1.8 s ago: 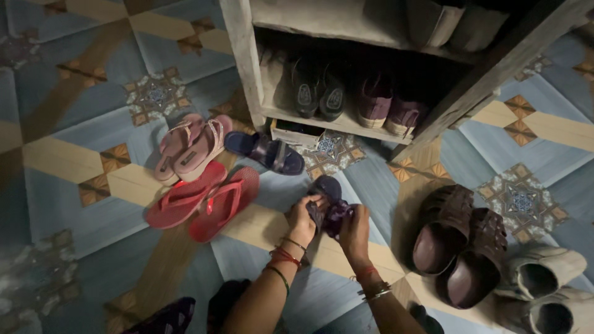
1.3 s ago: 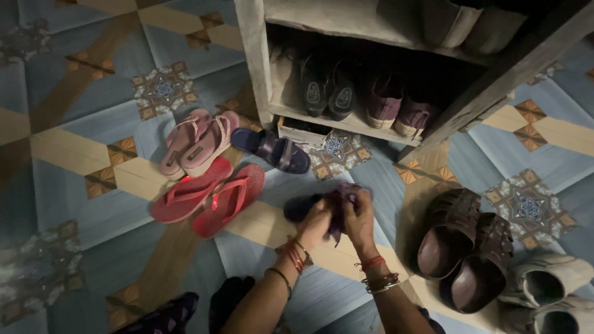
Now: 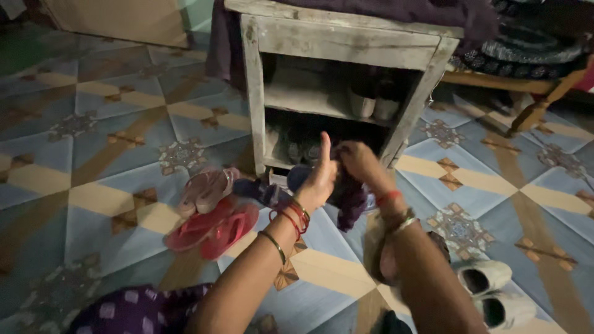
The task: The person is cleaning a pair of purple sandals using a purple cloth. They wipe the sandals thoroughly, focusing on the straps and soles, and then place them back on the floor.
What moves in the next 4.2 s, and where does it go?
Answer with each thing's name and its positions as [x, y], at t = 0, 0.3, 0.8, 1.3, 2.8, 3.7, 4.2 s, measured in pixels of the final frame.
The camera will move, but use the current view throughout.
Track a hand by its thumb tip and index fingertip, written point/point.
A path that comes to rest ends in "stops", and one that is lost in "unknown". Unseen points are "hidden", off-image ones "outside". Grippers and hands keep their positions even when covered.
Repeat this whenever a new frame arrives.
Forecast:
dark purple two-strap sandal: [332, 184] [346, 176] [337, 175] [345, 186] [364, 177] [339, 160] [339, 153]
purple patterned cloth: [351, 199] [361, 167] [357, 175] [372, 188] [375, 174] [350, 168] [366, 166]
left hand: [315, 137]/[336, 157] [306, 123]/[351, 153] [292, 148]/[343, 155] [325, 163]/[345, 168] [372, 181]/[360, 182] [291, 158]/[337, 146] [314, 159]/[340, 151]
right hand: [340, 146]/[337, 145] [343, 174]/[340, 159] [349, 194]/[338, 179] [394, 170]/[393, 158] [372, 177]/[381, 157] [336, 191]/[329, 171] [366, 180]/[365, 167]

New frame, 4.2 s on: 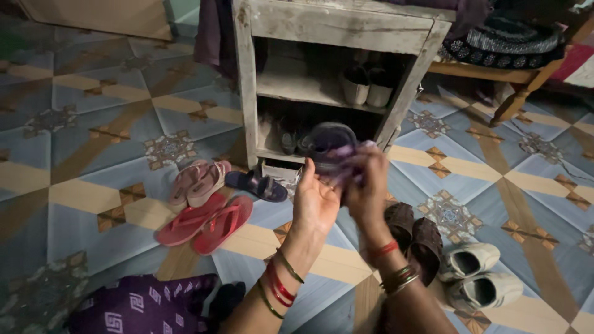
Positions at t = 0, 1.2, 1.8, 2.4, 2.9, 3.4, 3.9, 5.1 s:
dark purple two-strap sandal: [329, 156] [309, 154] [313, 163] [305, 188] [310, 192] [300, 184] [316, 176] [321, 156]
purple patterned cloth: [351, 162] [342, 189] [332, 175] [339, 173] [355, 169] [350, 169] [340, 183] [357, 170]
left hand: [307, 161]/[329, 154] [289, 158]/[309, 145] [316, 167]/[319, 158] [319, 175]/[324, 165] [332, 179]/[334, 193] [320, 169]/[330, 167] [305, 162]/[313, 159] [295, 157]/[308, 152]
right hand: [352, 176]/[349, 163] [347, 180]/[346, 170] [323, 188]/[335, 166] [344, 187]/[344, 169] [354, 176]/[355, 158] [352, 184]/[351, 166] [344, 194]/[344, 177] [359, 179]/[366, 160]

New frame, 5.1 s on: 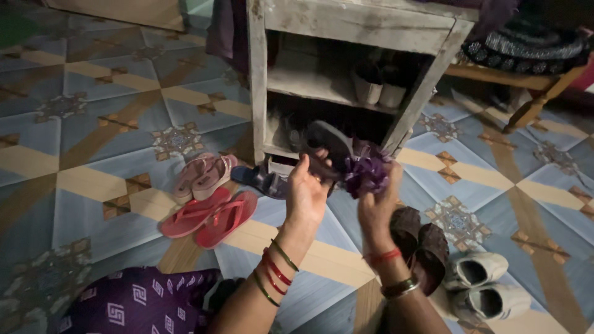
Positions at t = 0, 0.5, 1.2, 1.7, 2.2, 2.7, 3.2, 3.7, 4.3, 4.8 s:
dark purple two-strap sandal: [329, 156] [308, 183] [312, 180] [315, 188] [308, 198] [317, 166] [331, 157] [365, 174] [378, 186] [346, 160]
purple patterned cloth: [367, 173] [370, 161] [364, 167] [338, 172] [347, 170] [304, 169] [314, 165] [311, 164] [345, 182] [341, 185]
left hand: [303, 155]/[317, 151] [348, 184]/[344, 181] [344, 196]/[343, 195] [332, 191]/[338, 182] [324, 170]/[342, 167] [299, 162]/[313, 156] [308, 159]/[315, 145] [306, 155]/[306, 147] [343, 182]/[340, 171] [334, 177]/[332, 169]
right hand: [368, 181]/[377, 162] [372, 173]/[370, 152] [364, 179]/[354, 160] [342, 195]/[337, 174] [338, 188]/[342, 170] [324, 209]/[319, 181] [320, 205]/[310, 190] [390, 175]/[374, 158] [370, 178]/[361, 155] [379, 174]/[362, 153]

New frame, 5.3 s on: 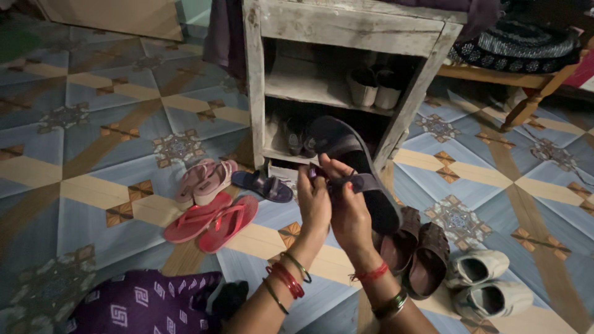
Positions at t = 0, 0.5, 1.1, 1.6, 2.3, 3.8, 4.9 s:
dark purple two-strap sandal: [357, 173] [333, 186] [346, 185] [338, 189] [356, 196] [334, 183] [338, 173]
purple patterned cloth: [317, 174] [364, 194] [363, 190] [387, 211] [373, 196] [287, 138] [285, 133]
left hand: [320, 177]/[320, 168] [366, 200]/[365, 187] [362, 196]/[363, 176] [384, 213]/[388, 194] [381, 196]/[374, 185] [300, 134]/[284, 127] [273, 138]/[267, 136]
right hand: [351, 180]/[334, 160] [325, 219]/[326, 195] [316, 215]/[319, 193] [320, 225]/[319, 209] [326, 223]/[327, 202] [349, 182]/[342, 180] [358, 180]/[353, 166]

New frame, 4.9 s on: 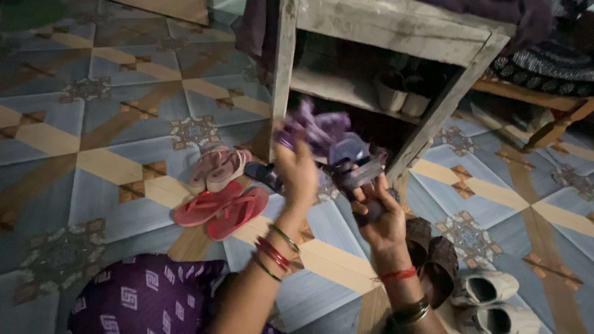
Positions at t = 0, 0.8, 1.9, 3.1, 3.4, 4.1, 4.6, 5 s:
dark purple two-strap sandal: [362, 176] [367, 183] [384, 174] [373, 167] [380, 170] [349, 183] [351, 210] [318, 204]
purple patterned cloth: [314, 130] [346, 171] [354, 196] [372, 192] [360, 197] [349, 198] [341, 235] [321, 216]
left hand: [301, 133]/[294, 130] [349, 164]/[343, 156] [359, 196]/[356, 188] [378, 194]/[373, 186] [364, 200]/[363, 179] [353, 195]/[355, 179] [340, 181]/[339, 194] [290, 173]/[306, 177]
right hand: [382, 186]/[378, 171] [393, 182]/[383, 176] [409, 176]/[401, 172] [414, 188]/[384, 163] [430, 178]/[394, 158] [375, 182]/[350, 175] [343, 194]/[330, 195] [322, 213]/[320, 198]

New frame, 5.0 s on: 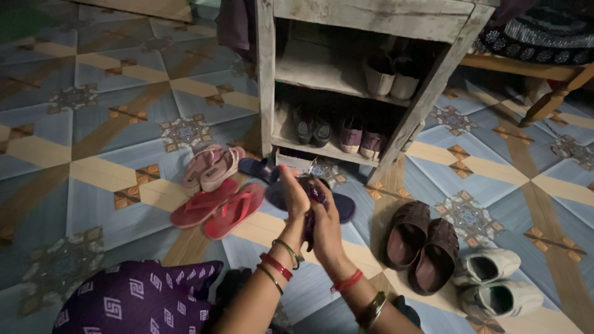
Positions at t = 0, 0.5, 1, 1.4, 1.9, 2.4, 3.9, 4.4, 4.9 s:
dark purple two-strap sandal: [311, 197] [312, 194] [335, 174] [313, 156] [327, 146] [323, 147] [345, 196] [329, 190] [339, 179]
purple patterned cloth: [314, 209] [372, 180] [360, 175] [345, 184] [331, 187] [336, 188] [393, 165] [368, 174] [410, 165]
left hand: [280, 167]/[298, 170] [320, 181]/[314, 168] [360, 179]/[353, 174] [322, 157]/[334, 139] [297, 146]/[329, 127] [289, 141]/[321, 119] [370, 200]/[375, 192] [349, 171]/[353, 181] [331, 167]/[334, 152]
right hand: [315, 206]/[312, 190] [378, 159]/[371, 159] [356, 176]/[364, 167] [345, 188]/[345, 172] [326, 190]/[329, 169] [333, 187]/[333, 172] [393, 161]/[400, 149] [368, 170]/[370, 155] [406, 160]/[411, 152]

